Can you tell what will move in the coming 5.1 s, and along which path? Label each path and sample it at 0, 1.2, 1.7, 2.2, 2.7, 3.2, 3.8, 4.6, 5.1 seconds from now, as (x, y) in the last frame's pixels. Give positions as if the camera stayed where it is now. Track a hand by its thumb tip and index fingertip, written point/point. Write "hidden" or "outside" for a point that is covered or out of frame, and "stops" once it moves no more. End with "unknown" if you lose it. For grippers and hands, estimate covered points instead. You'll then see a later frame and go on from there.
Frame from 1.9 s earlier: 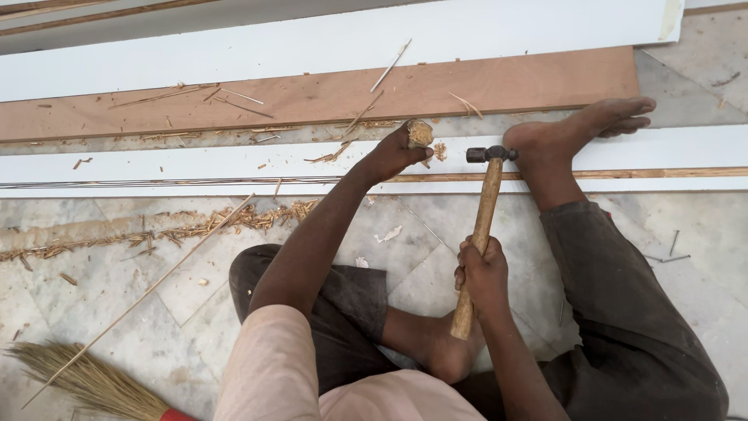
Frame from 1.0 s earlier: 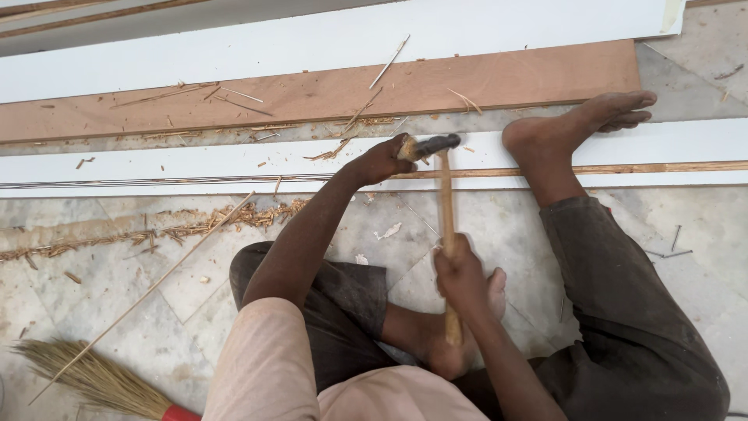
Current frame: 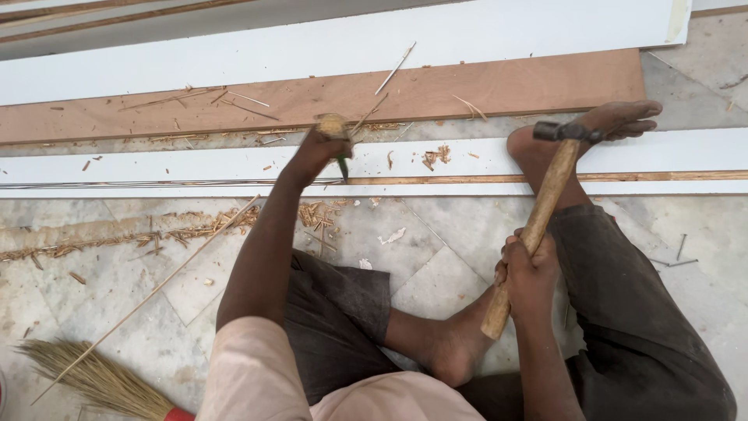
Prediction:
ball-peen hammer with wooden handle: (539, 219) (494, 240) (579, 230) (509, 239) (513, 240) (485, 240) (514, 249) (517, 241) (519, 254)
chisel with frayed wooden handle: (337, 147) (397, 172) (399, 171) (399, 171) (394, 175) stops
left hand: (345, 148)/(347, 144) (424, 178)/(417, 166) (422, 177)/(418, 164) (422, 178)/(420, 164) (416, 183)/(412, 173) (413, 180)/(411, 164) (415, 182)/(412, 168) (414, 187)/(412, 173) (412, 187)/(411, 171)
right hand: (511, 240)/(515, 234) (473, 263)/(477, 258) (523, 268)/(532, 259) (476, 267)/(482, 263) (480, 268)/(484, 261) (459, 271)/(465, 263) (494, 271)/(478, 264) (481, 263)/(483, 262) (481, 268)/(486, 268)

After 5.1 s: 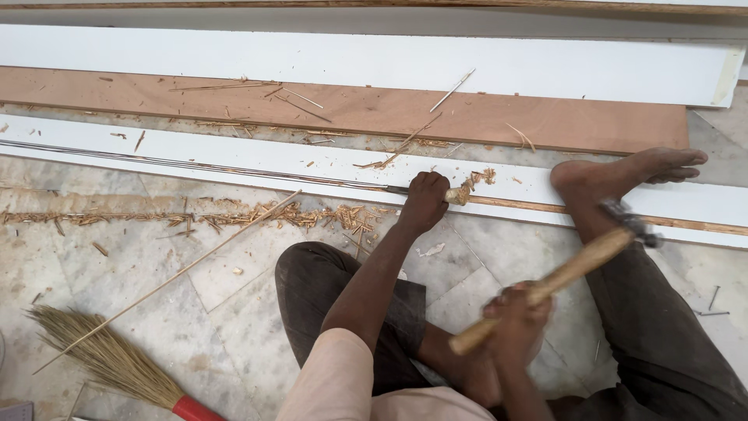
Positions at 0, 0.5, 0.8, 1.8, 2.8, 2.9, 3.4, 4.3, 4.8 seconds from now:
ball-peen hammer with wooden handle: (555, 281) (510, 278) (563, 276) (477, 289) (469, 298) (471, 298) (489, 294) (656, 254) (606, 252)
chisel with frayed wooden handle: (425, 193) (427, 194) (423, 194) (301, 184) (525, 216) (530, 213) (527, 197) (510, 192) (510, 193)
left hand: (443, 205)/(445, 190) (444, 206)/(447, 188) (442, 206)/(443, 188) (326, 179)/(326, 159) (555, 237)/(557, 216) (552, 227)/(560, 211) (549, 204)/(552, 184) (534, 197)/(532, 180) (534, 199)/(532, 183)
right hand: (517, 289)/(520, 290) (487, 289)/(483, 290) (517, 285)/(519, 283) (463, 296)/(464, 302) (460, 298)/(464, 297) (459, 299)/(461, 301) (474, 303)/(473, 303) (612, 276)/(625, 268) (578, 277)/(589, 272)

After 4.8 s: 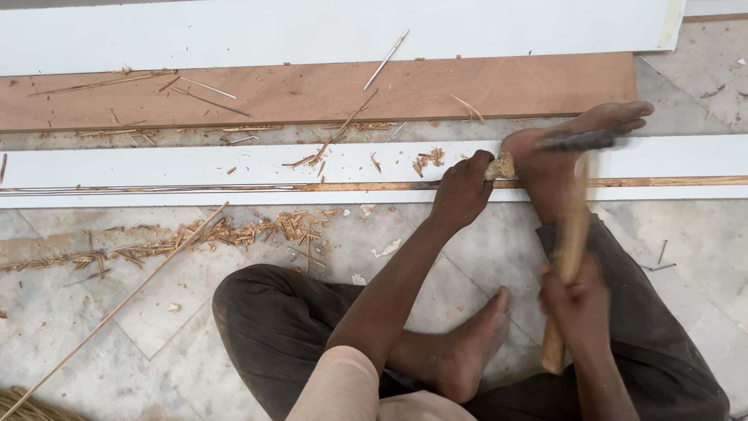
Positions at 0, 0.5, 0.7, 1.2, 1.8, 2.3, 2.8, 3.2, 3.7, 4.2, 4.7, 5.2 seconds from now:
ball-peen hammer with wooden handle: (570, 240) (564, 255) (567, 254) (544, 262) (550, 258) (490, 283) (488, 281) (511, 270) (547, 259) (526, 267) (538, 263) (572, 256)
chisel with frayed wooden handle: (465, 177) (461, 179) (464, 178) (440, 183) (424, 183) (349, 173) (480, 193) (456, 172) (454, 178) (444, 182) (459, 184) (454, 178)
left hand: (490, 180)/(488, 163) (488, 182)/(486, 165) (489, 184)/(488, 166) (466, 191)/(466, 175) (447, 191)/(447, 174) (377, 174)/(370, 158) (509, 209)/(509, 189) (484, 177)/(478, 159) (477, 187)/(477, 169) (471, 190)/(470, 174) (484, 196)/(484, 178) (480, 186)/(478, 168)
right hand: (545, 269)/(555, 261) (543, 282)/(548, 274) (540, 281)/(553, 272) (528, 286)/(533, 276) (525, 284)/(531, 271) (477, 297)/(480, 295) (473, 291)/(474, 292) (498, 291)/(499, 279) (518, 285)/(528, 274) (510, 294)/(515, 281) (515, 291)/(521, 278) (541, 287)/(553, 277)

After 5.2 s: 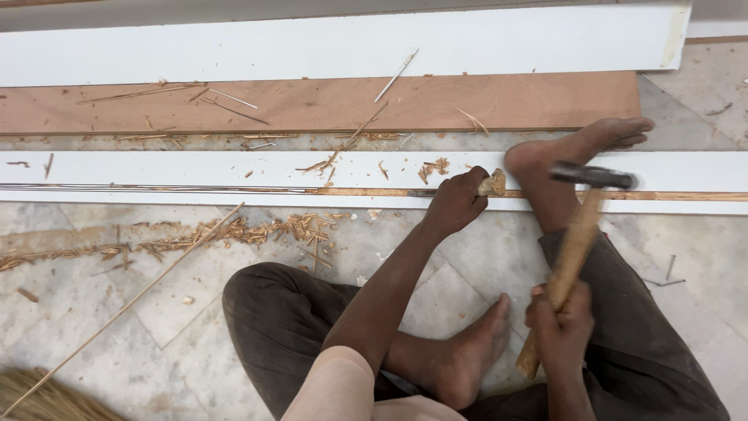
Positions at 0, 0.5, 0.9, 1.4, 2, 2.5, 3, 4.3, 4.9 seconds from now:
ball-peen hammer with wooden handle: (569, 263) (572, 263) (539, 269) (518, 266) (550, 260) (517, 259) (555, 260) (485, 294) (489, 309)
chisel with frayed wooden handle: (459, 188) (456, 188) (426, 194) (416, 187) (410, 187) (396, 190) (408, 187) (406, 192) (405, 200)
left hand: (483, 196)/(482, 179) (478, 199)/(479, 183) (448, 204)/(449, 189) (439, 197)/(439, 177) (432, 197)/(435, 175) (420, 201)/(423, 181) (430, 195)/(432, 170) (430, 201)/(433, 177) (430, 211)/(432, 193)
right hand: (539, 293)/(551, 283) (536, 289)/(544, 282) (515, 291)/(521, 278) (491, 295)/(499, 282) (513, 294)/(526, 282) (493, 287)/(502, 272) (518, 290)/(529, 279) (468, 310)/(472, 302) (474, 322)/(477, 312)

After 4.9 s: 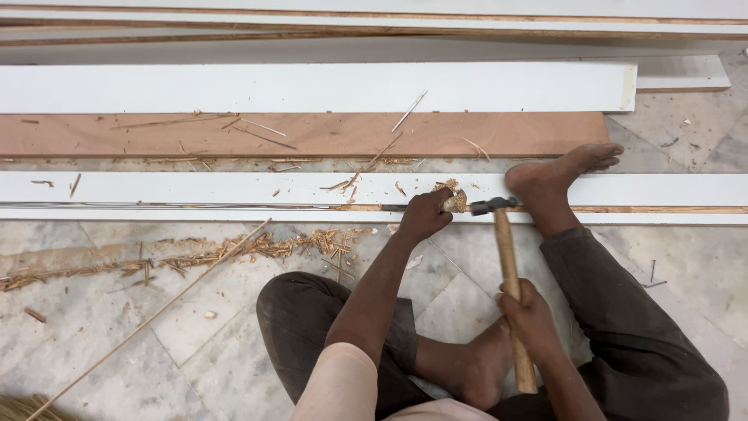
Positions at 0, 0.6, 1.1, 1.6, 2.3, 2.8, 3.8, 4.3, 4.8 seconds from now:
ball-peen hammer with wooden handle: (511, 284) (505, 292) (455, 293) (456, 300) (444, 275) (436, 291) (435, 304) (435, 284) (514, 239)
chisel with frayed wooden handle: (425, 206) (421, 208) (364, 198) (348, 202) (370, 194) (411, 204) (365, 239) (392, 232) (448, 208)
long white board with chiseled groove: (331, 198) (331, 198) (331, 198) (331, 198) (369, 171) (395, 182) (388, 180) stops
left hand: (448, 213)/(448, 198) (446, 219)/(447, 205) (380, 209)/(379, 188) (356, 211)/(357, 193) (383, 205)/(385, 183) (424, 202)/(424, 198) (397, 251)/(380, 224) (422, 246)/(417, 225) (475, 218)/(471, 200)
right hand: (500, 297)/(501, 290) (492, 300)/(492, 297) (448, 302)/(452, 300) (444, 308)/(453, 308) (439, 295)/(454, 295) (424, 292)/(432, 292) (421, 307)/(432, 310) (423, 280)/(424, 290) (493, 251)/(493, 256)

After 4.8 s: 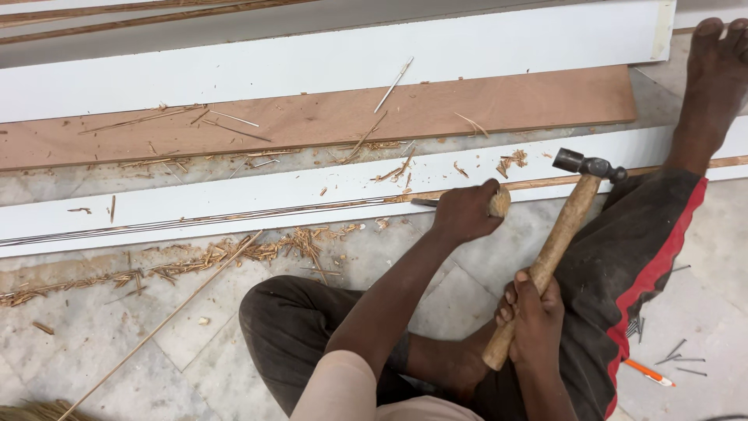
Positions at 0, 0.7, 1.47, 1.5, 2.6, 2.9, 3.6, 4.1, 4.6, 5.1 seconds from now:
ball-peen hammer with wooden handle: (549, 257) (583, 233) (547, 262) (541, 261) (631, 241) (579, 249) (521, 264) (537, 277) (554, 269) (589, 258)
chisel with frayed wooden handle: (464, 203) (459, 177) (454, 181) (450, 181) (449, 181) (447, 181) (442, 181) (441, 187) stops
left hand: (498, 215)/(493, 191) (494, 178)/(480, 159) (486, 178)/(474, 162) (486, 179)/(474, 162) (479, 182)/(467, 165) (477, 177)/(465, 164) (474, 184)/(462, 169) (470, 186)/(459, 171) (468, 188)/(458, 174) (467, 194)/(457, 181)
right hand: (521, 274)/(522, 278) (553, 271)/(553, 264) (538, 285)/(537, 283) (525, 291)/(524, 287) (584, 273)/(585, 273) (557, 281)/(556, 285) (502, 290)/(506, 292) (525, 301)/(522, 297) (534, 292)/(537, 293) (563, 282)/(563, 280)

